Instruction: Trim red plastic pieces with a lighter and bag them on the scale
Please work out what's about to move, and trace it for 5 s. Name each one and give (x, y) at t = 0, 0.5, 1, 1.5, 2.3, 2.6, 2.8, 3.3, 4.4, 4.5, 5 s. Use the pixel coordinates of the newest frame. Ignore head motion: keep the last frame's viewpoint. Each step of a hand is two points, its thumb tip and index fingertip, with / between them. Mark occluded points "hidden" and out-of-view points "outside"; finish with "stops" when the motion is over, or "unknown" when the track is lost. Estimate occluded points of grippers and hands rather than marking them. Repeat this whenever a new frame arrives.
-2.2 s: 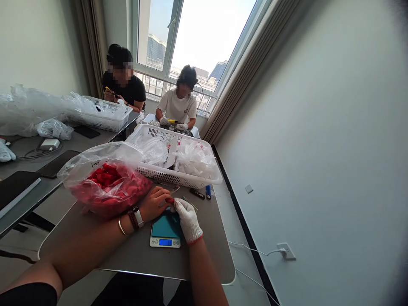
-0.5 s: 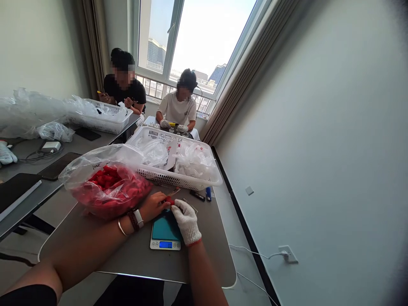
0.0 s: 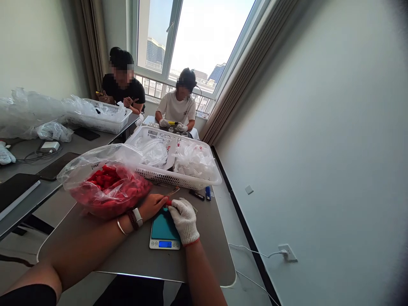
left hand: (168, 197)/(163, 207) (171, 201)/(169, 197) (171, 205)/(173, 198) (170, 201)/(170, 200) (168, 204)/(174, 202) (169, 209)/(175, 204) (169, 209)/(173, 204) (166, 201)/(172, 200) (169, 201)/(169, 197) (168, 202)/(169, 195) (168, 201)/(169, 203)

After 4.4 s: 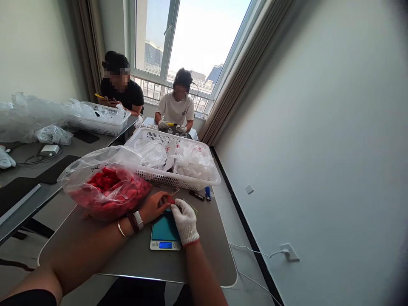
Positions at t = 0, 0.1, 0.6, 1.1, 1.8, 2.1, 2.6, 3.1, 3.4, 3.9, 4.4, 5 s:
left hand: (169, 202)/(169, 198) (168, 203)/(169, 196) (169, 202)/(169, 204) (168, 200)/(170, 199) (169, 202)/(174, 198) (169, 200)/(169, 199) (170, 204)/(171, 199) (171, 208)/(173, 201) (169, 204)/(171, 208) (168, 205)/(173, 202) (170, 205)/(167, 209) (170, 204)/(170, 205)

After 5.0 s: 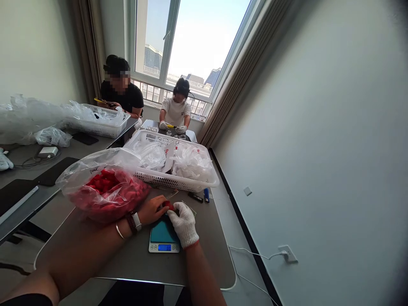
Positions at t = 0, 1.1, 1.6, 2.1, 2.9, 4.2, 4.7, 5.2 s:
left hand: (169, 206)/(169, 207) (167, 208)/(176, 202) (168, 204)/(169, 198) (169, 206)/(168, 206) (165, 202)/(168, 197) unknown
right hand: (170, 210)/(172, 212) (173, 207)/(171, 208) (172, 207)/(172, 208) (173, 208)/(169, 207) (176, 204)/(173, 206) stops

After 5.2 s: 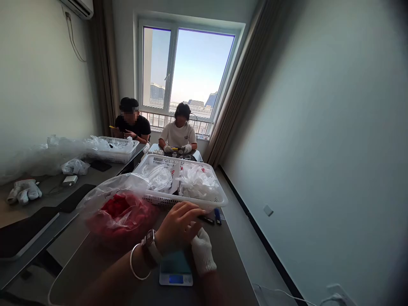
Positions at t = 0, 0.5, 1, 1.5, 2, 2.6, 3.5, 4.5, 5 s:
red plastic pieces: (182, 227) (180, 227) (177, 230) (177, 227) (176, 228) (175, 228) (172, 229) hidden hidden
small white plastic bag: hidden hidden hidden hidden hidden hidden hidden (147, 173) (157, 157)
left hand: (199, 228)/(205, 221) (181, 233)/(184, 225) (176, 228)/(180, 228) (176, 229)/(180, 226) (176, 227)/(174, 231) (173, 222)/(175, 229) (171, 226)/(173, 234) unknown

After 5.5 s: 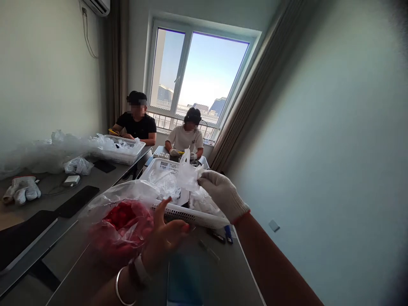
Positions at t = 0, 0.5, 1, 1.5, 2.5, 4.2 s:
red plastic pieces: (186, 228) (203, 212) (210, 222) (209, 235) hidden hidden
small white plastic bag: (188, 175) (205, 218) (202, 269) (204, 259) (213, 260) (208, 188)
left hand: (184, 228)/(184, 229) (204, 213)/(205, 211) (212, 224)/(211, 213) (212, 239)/(211, 228) (229, 262)/(221, 200) (174, 231)/(178, 218)
right hand: (199, 179)/(196, 181) (232, 226)/(223, 225) outside/(256, 253) (261, 295)/(255, 278) (221, 239)/(214, 230) (216, 173)/(215, 171)

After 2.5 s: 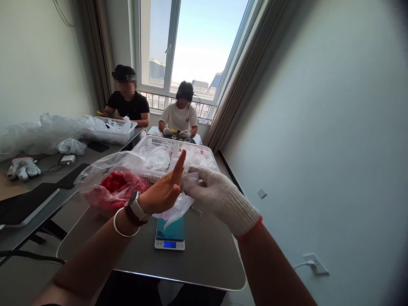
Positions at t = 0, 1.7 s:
small white plastic bag: (180, 199) (192, 157)
left hand: (179, 187)/(183, 150) (160, 192)/(165, 183)
right hand: (184, 181)/(181, 178) (198, 142)/(199, 141)

